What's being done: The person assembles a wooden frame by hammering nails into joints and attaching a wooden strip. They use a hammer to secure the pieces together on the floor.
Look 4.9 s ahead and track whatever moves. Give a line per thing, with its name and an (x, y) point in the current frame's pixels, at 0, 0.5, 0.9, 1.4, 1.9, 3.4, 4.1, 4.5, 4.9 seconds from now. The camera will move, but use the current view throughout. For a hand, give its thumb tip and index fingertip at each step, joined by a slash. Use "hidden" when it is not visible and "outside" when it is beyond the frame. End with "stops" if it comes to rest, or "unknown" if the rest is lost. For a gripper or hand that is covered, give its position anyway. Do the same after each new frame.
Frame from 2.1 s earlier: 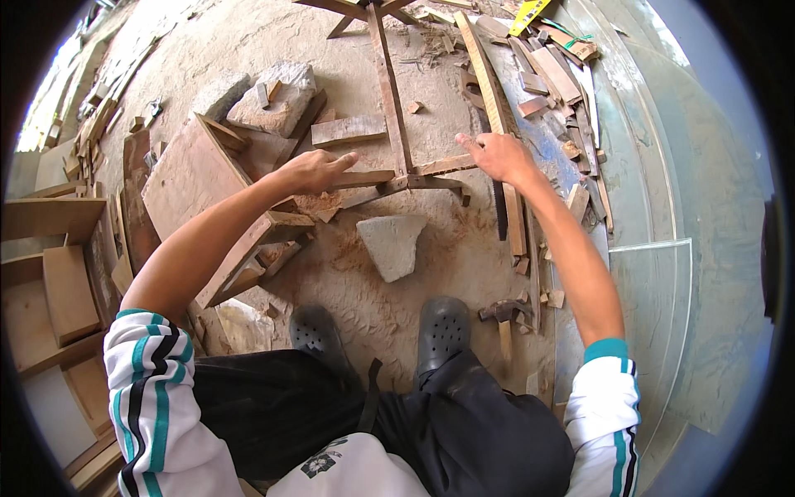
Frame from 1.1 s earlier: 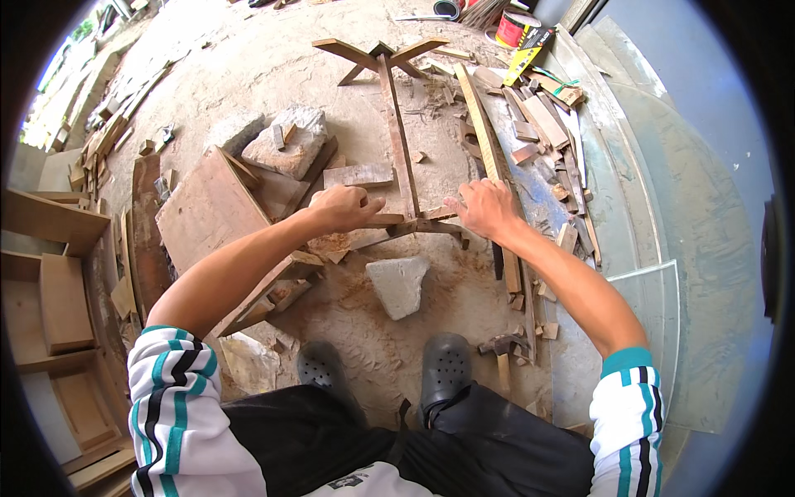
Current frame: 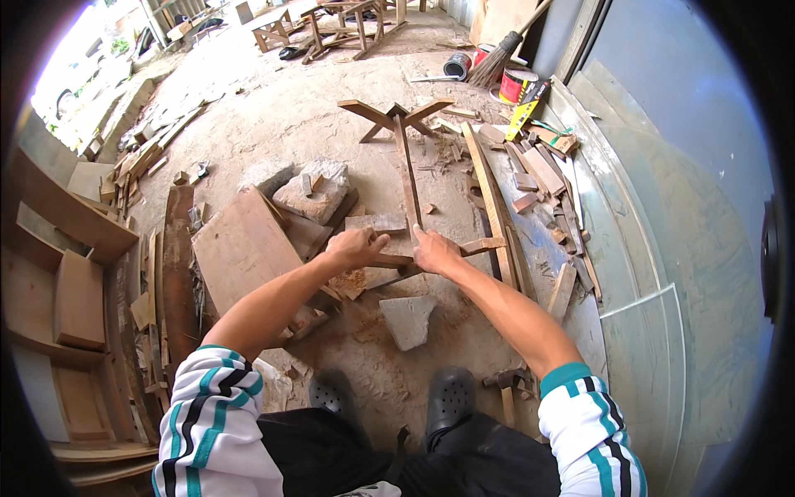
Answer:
small wooden stool with plywood top: (248, 258) (248, 258) (248, 258) (248, 258) (248, 258) (250, 262) (218, 257) stops
left hand: (391, 240)/(372, 244) (412, 244)/(393, 235) (434, 244)/(413, 242) (426, 249)/(402, 233) (427, 251)/(403, 236) (319, 305)/(317, 270) (255, 318)/(254, 294) (301, 264)/(293, 245) (285, 255)/(272, 227)
right hand: (416, 250)/(420, 227) (466, 208)/(474, 202) (502, 274)/(517, 266) (498, 283)/(514, 269) (502, 275)/(517, 265) (404, 226)/(428, 195) (403, 217)/(409, 223) (409, 219)/(418, 227) (418, 218)/(435, 220)

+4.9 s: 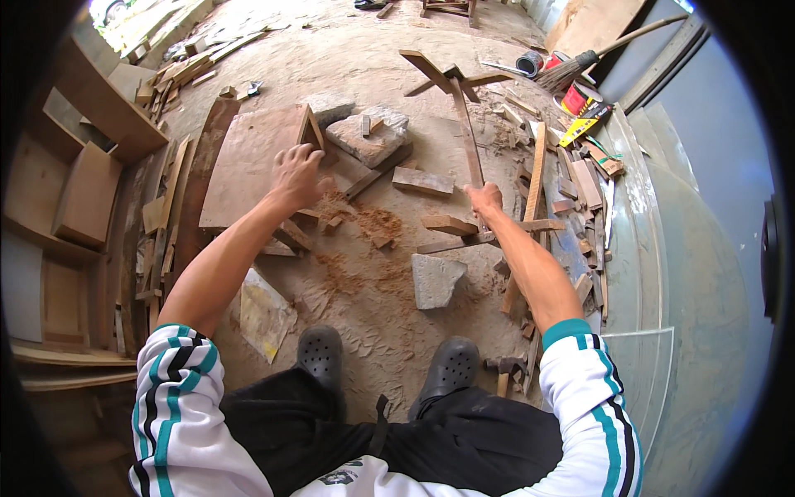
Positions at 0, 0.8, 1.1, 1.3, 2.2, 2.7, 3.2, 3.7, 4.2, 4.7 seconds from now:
dark wooden frame with X-shaped ends: (471, 149) (468, 149) (458, 149) (460, 152) (450, 153) stops
left hand: (329, 183)/(323, 153) (321, 192)/(318, 159) (364, 183)/(332, 168) (412, 209)/(383, 204) (408, 204)/(389, 208) (409, 205)/(389, 208) (425, 208)/(406, 213) (421, 212)/(397, 210) (450, 243)/(443, 210) (447, 252)/(444, 213)
right hand: (464, 186)/(478, 194) (444, 173)/(450, 185) (430, 192)/(448, 204) (459, 217)/(485, 225) (455, 230)/(485, 235) (456, 230)/(483, 232) (456, 232)/(475, 230) (477, 229)/(480, 223) (516, 226)/(520, 235) (505, 270)/(530, 262)

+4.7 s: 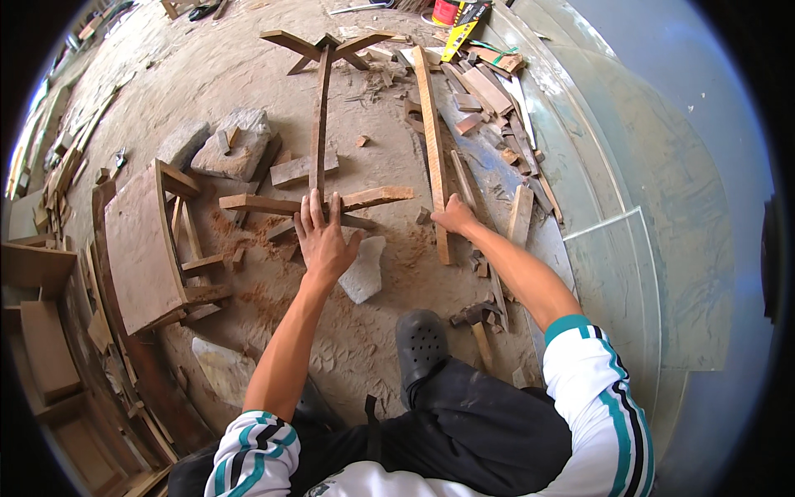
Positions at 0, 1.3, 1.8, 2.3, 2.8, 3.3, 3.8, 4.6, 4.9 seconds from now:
long pale wooden strip: (434, 147) (361, 142) (333, 142) (331, 151) (327, 153) (297, 170) (289, 170) (339, 153) (363, 144)
left hand: (358, 232)/(337, 194) (365, 208)/(358, 206) (377, 212)/(369, 203) (373, 217)/(364, 204) (388, 215)/(370, 206) (388, 216)/(371, 206) (391, 217)/(372, 208) (393, 209)/(362, 182) (392, 210)/(362, 183)
right hand: (435, 217)/(458, 195) (374, 170)/(399, 173) (375, 172)/(382, 185) (377, 182)/(382, 191) (385, 178)/(384, 184) (381, 183)/(384, 187) (384, 184)/(387, 186) (380, 184)/(382, 188) (378, 187)/(381, 188)

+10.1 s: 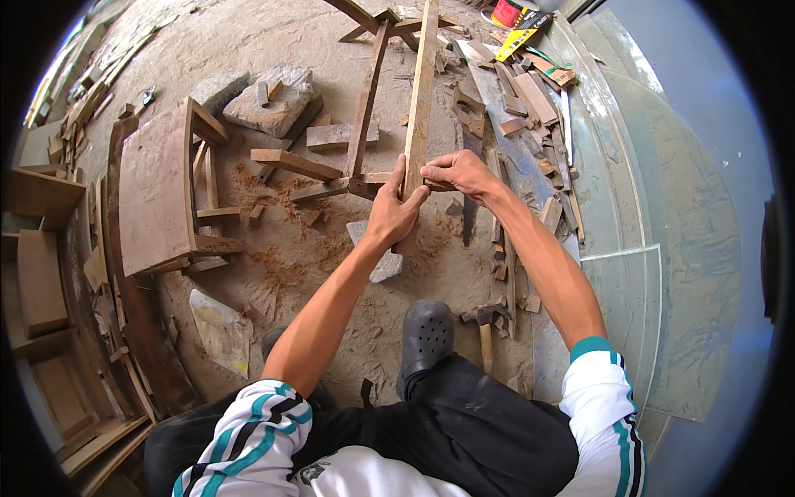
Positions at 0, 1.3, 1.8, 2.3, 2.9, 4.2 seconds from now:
long pale wooden strip: (420, 107) (421, 106) (420, 106) (417, 117) (403, 126) (394, 147)
left hand: (426, 190)/(399, 157) (426, 189)/(404, 158) (432, 185)/(396, 155) (380, 187)/(384, 202) (370, 165)/(381, 171) (351, 191)/(291, 182)
right hand: (422, 171)/(422, 173) (413, 163)/(425, 182) (400, 165)/(429, 186) (399, 166)/(423, 183) (387, 165)/(405, 180) (366, 198)/(374, 199)

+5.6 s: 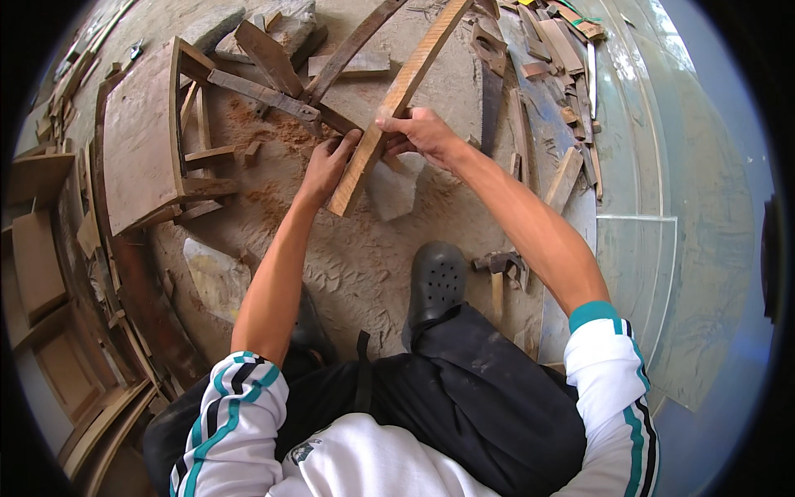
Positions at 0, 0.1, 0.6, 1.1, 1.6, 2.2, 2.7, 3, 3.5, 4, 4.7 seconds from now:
long pale wooden strip: (400, 92) (403, 94) (408, 98) (407, 99) (407, 100) (402, 93) (411, 79) (413, 75) (402, 82) (399, 77) (417, 91)
short grey-brown wooden block: (349, 66) (349, 66) (349, 66) (349, 66) (349, 66) (349, 66) (349, 66) (368, 80) (420, 144) (411, 174) (416, 173)
left hand: (356, 131)/(358, 142) (358, 132)/(360, 141) (356, 134)/(356, 143) (374, 144)/(364, 146) (380, 146)/(354, 149) (375, 138)/(341, 151) (372, 139)/(342, 149) (377, 137)/(349, 148) (372, 136)/(345, 150) (371, 135)/(350, 150) (386, 152)/(355, 166)
right hand: (377, 121)/(381, 129) (380, 124)/(385, 130) (382, 125)/(385, 135) (380, 123)/(389, 133) (381, 125)/(392, 133) (419, 120)/(427, 104) (385, 92)/(393, 53) (389, 100)/(391, 87) (445, 182)/(458, 154) (432, 208)/(442, 170) (434, 204)/(440, 163)

